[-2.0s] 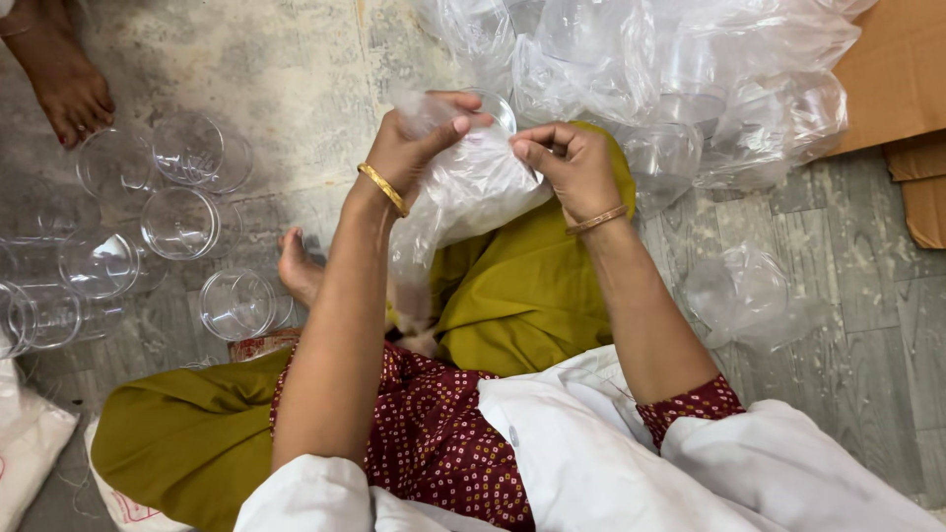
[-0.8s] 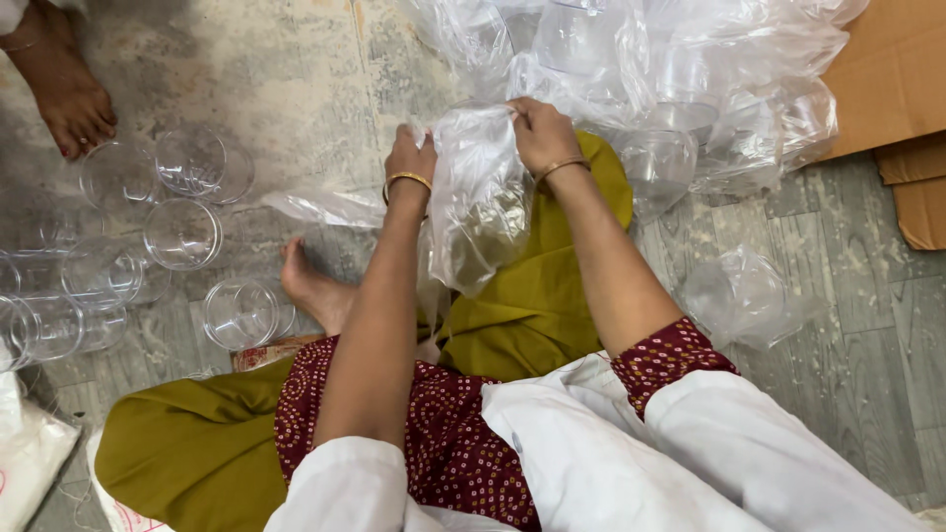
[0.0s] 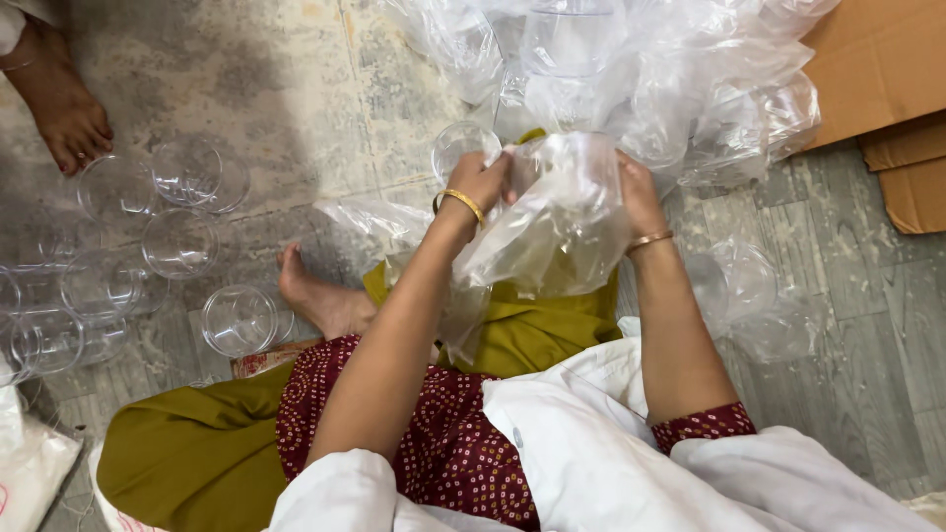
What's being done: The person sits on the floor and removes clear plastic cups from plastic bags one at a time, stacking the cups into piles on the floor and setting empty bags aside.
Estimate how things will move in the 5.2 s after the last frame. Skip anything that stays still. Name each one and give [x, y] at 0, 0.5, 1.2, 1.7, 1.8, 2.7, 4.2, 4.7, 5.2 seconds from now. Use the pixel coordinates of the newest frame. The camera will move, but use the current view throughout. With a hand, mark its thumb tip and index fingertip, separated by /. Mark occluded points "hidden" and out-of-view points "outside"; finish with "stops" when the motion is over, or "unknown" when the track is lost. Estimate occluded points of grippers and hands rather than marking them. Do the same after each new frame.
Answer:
bunch of clear plastic bags: [399, 236] [436, 248] [459, 253] [446, 258] [433, 264] [403, 251] [466, 192] [307, 264] [174, 371]
clear plastic bag: [550, 214] [555, 234] [856, 89] stops
clear plastic cup: [573, 180] [559, 266] [875, 60] stops
clear plastic bag: hidden hidden [518, 181] [502, 198] [489, 206] [457, 170] [605, 253] [841, 72] [773, 92]
clear plastic cup: [466, 154] [466, 154] [466, 154] [466, 154] [466, 154] [466, 154] [600, 247] [833, 69] [773, 92]
left hand: [510, 150]/[508, 184] [550, 155]/[552, 170] [516, 114]/[524, 118] [478, 143]/[491, 155] [453, 155]/[461, 150] [420, 133]/[408, 148] [583, 163]/[578, 169] [369, 276]/[350, 274] [258, 283]/[216, 306]
right hand: [608, 158]/[588, 149] [632, 148]/[592, 141] [548, 161]/[548, 152] [551, 153]/[541, 162] [536, 169]/[532, 188] [494, 102]/[485, 97] [608, 208]/[595, 202] [880, 76]/[832, 41] [678, 96]/[638, 70]

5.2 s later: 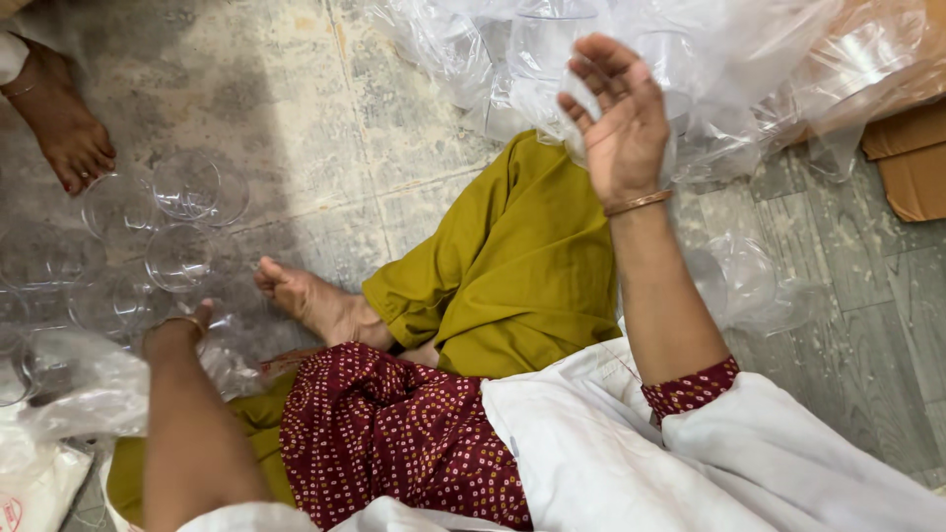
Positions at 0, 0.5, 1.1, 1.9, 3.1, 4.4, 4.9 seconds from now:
bunch of clear plastic bags: [133, 381] [213, 261] [111, 274] [303, 232] [330, 190] [316, 247] [425, 239]
clear plastic cup: [200, 337] [364, 199] [415, 200] [470, 186] stops
clear plastic cup: [180, 259] [180, 259] [179, 251] [391, 162] [450, 132] [465, 163] [467, 174]
clear plastic cup: [195, 188] [195, 188] [195, 188] [195, 188] [195, 188] [360, 190] [451, 163]
left hand: [223, 288]/[181, 312] [351, 180]/[326, 171] [229, 238]/[128, 213] [405, 200]/[397, 161] [416, 200]/[420, 143] [383, 208]/[331, 146] [456, 202]/[423, 123]
right hand: [641, 73]/[599, 46] [533, 108]/[511, 92] [430, 189]/[423, 145] [430, 115]/[437, 119] [455, 102]/[470, 72] [461, 139]/[458, 123] [479, 106]/[466, 125]

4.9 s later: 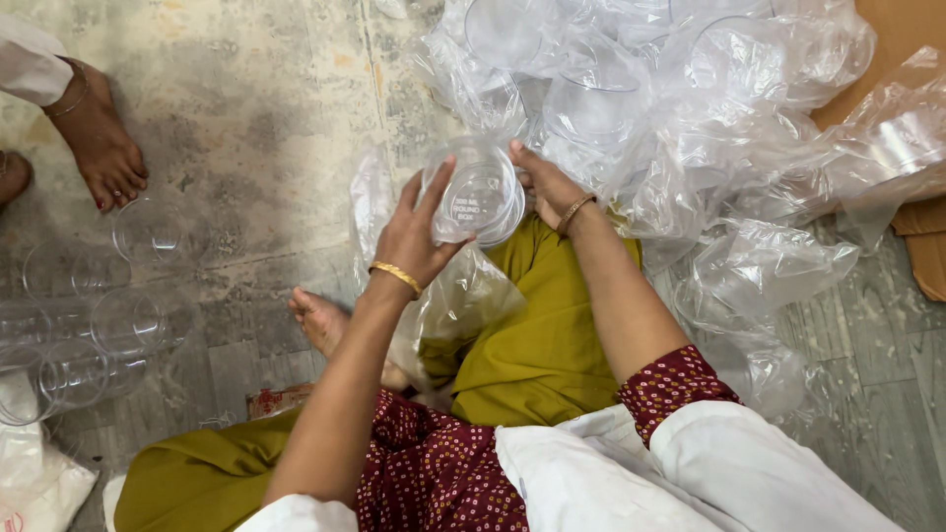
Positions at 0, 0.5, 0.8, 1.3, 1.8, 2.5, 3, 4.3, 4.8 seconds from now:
bunch of clear plastic bags: [436, 281] [455, 286] [458, 297] [381, 304] [214, 300] [341, 312] [20, 499] [147, 361] [173, 329]
clear plastic cup: [470, 192] [481, 194] [488, 196] [487, 195] [490, 209] stops
clear plastic cup: [154, 233] [154, 233] [154, 233] [154, 233] [149, 242] [411, 221] stops
clear plastic cup: hidden hidden hidden hidden hidden hidden [85, 404] [390, 285] [390, 285]
clear plastic cup: hidden hidden hidden hidden hidden hidden hidden [45, 319] [93, 288]
left hand: [474, 243]/[446, 156] [485, 245]/[438, 177] [493, 247]/[444, 181] [386, 246]/[358, 201] [192, 277]/[126, 228] [355, 272]/[363, 231] [134, 379]/[88, 351] [99, 354]/[49, 361] [129, 271]/[3, 250]
right hand: [509, 140]/[491, 157] [533, 155]/[494, 154] [528, 164]/[494, 160] [522, 164]/[492, 158] [517, 159]/[487, 153] [524, 176]/[493, 167] [510, 179]/[481, 170] [500, 189]/[472, 179] [497, 188]/[469, 180]

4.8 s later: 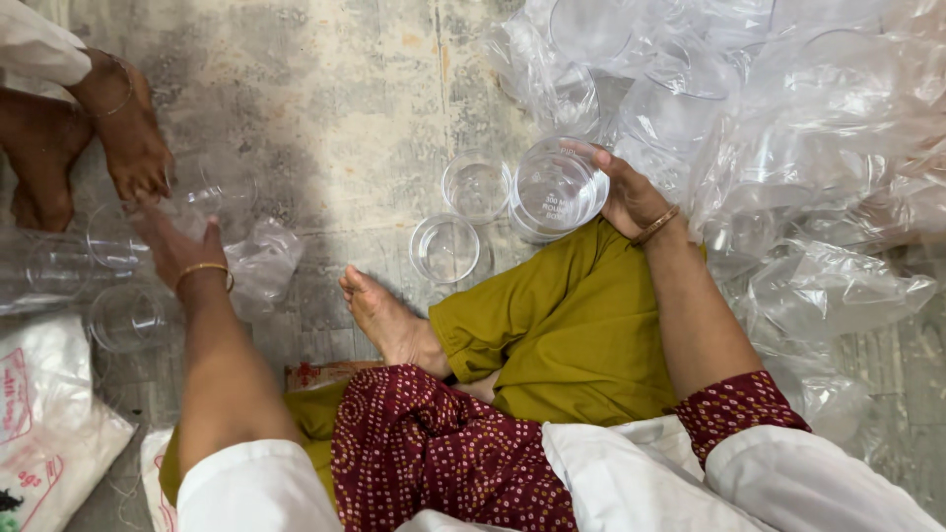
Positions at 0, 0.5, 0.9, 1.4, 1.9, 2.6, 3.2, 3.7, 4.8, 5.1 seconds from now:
bunch of clear plastic bags: [254, 263] [237, 152] [338, 202] [387, 240] [393, 206] [369, 225] [350, 239] [320, 307] [407, 258] [388, 268]
clear plastic cup: [445, 248] [445, 248] [445, 248] [445, 248] [445, 248] [445, 248] [445, 248] [443, 253] [471, 163] [464, 167]
clear plastic cup: [185, 214] [187, 127] [317, 181] [403, 194] [433, 165] [469, 178] stops
left hand: [219, 202]/[116, 164] [197, 90]/[162, 99] [355, 158]/[273, 152] [412, 195]/[383, 213] [459, 210]/[431, 144] [367, 247]/[356, 211] [342, 262]/[321, 228] [453, 253]/[421, 219] [465, 156]/[430, 174] [452, 200]/[370, 118]
right hand: [604, 153]/[562, 146] [609, 139]/[567, 132] [611, 150]/[567, 142] [625, 166]/[577, 152] [621, 167]/[574, 154] [624, 169]/[574, 155] [619, 171]/[572, 155] [615, 169]/[569, 156] [620, 168]/[577, 154] [664, 153]/[649, 142]

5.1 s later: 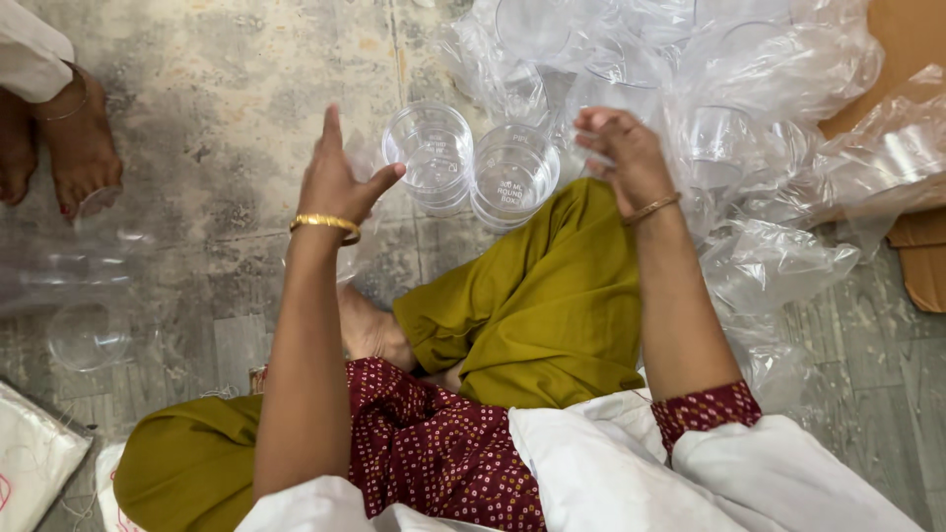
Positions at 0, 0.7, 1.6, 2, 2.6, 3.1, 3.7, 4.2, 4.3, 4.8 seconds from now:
bunch of clear plastic bags: [352, 236] [431, 292] [436, 312] [402, 341] [376, 254] [393, 271] [418, 227] [458, 280] [464, 274] [408, 291]
clear plastic cup: [516, 167] [516, 167] [516, 167] [516, 167] [516, 167] [538, 207] [555, 287] [841, 86] [846, 38] hidden
clear plastic bag: hidden [482, 238] [506, 252] [519, 283] [511, 212] [536, 227] [549, 294] [834, 94] [839, 45] hidden
left hand: [409, 169]/[328, 94] [463, 200]/[477, 190] [485, 234]/[493, 243] [456, 243]/[450, 258] [463, 219]/[458, 158] [481, 206]/[468, 192] [535, 203]/[519, 194] [478, 189]/[506, 187] [460, 183]/[498, 182] [463, 212]/[478, 189]
right hand: [597, 117]/[587, 111] [516, 251]/[508, 242] [543, 225]/[534, 214] [625, 286]/[607, 288] [564, 185]/[551, 154] [553, 175]/[549, 169] [566, 231]/[530, 226] [902, 129]/[856, 78] [884, 133]/[853, 78] [497, 229]/[495, 213]

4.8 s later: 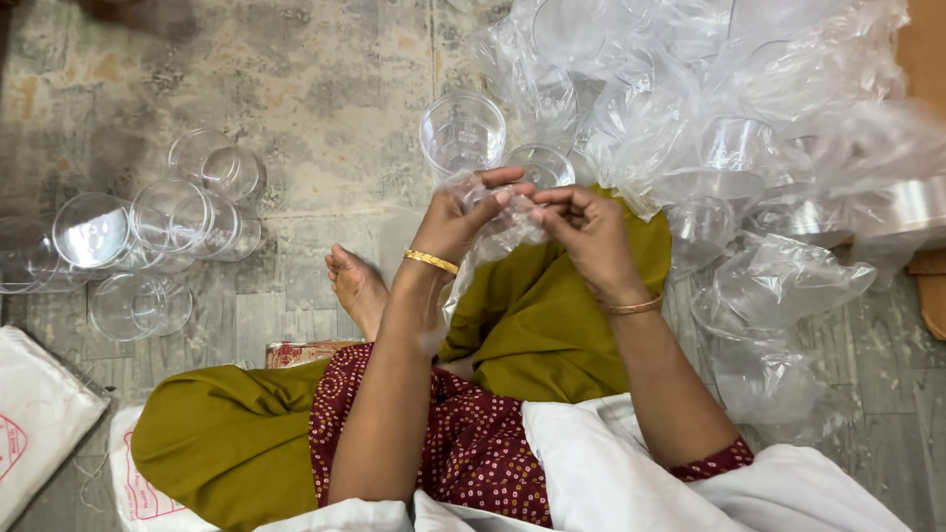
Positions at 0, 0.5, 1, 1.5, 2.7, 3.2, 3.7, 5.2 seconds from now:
bunch of clear plastic bags: [443, 266] [370, 276] [371, 282] [360, 290] [361, 190] [389, 209] [387, 209] [448, 212]
clear plastic cup: [463, 133] [463, 133] [463, 133] [463, 133] [461, 219] [500, 268] hidden hidden
clear plastic bag: [503, 222] [502, 221] [488, 203] [454, 234] [455, 220] [503, 256] hidden hidden
left hand: [505, 191]/[520, 171] [500, 191]/[506, 198] [404, 188]/[416, 202] [405, 212]/[390, 222] [453, 130]/[446, 155] [493, 167]/[493, 177] [467, 146]/[494, 177] [488, 205]/[484, 185]
right hand: [535, 213]/[534, 197] [536, 195]/[534, 188] [589, 194]/[574, 206] [516, 202]/[509, 203] [504, 140]/[455, 175] [535, 217]/[513, 216] [684, 120]/[671, 105] [556, 135]/[549, 133]

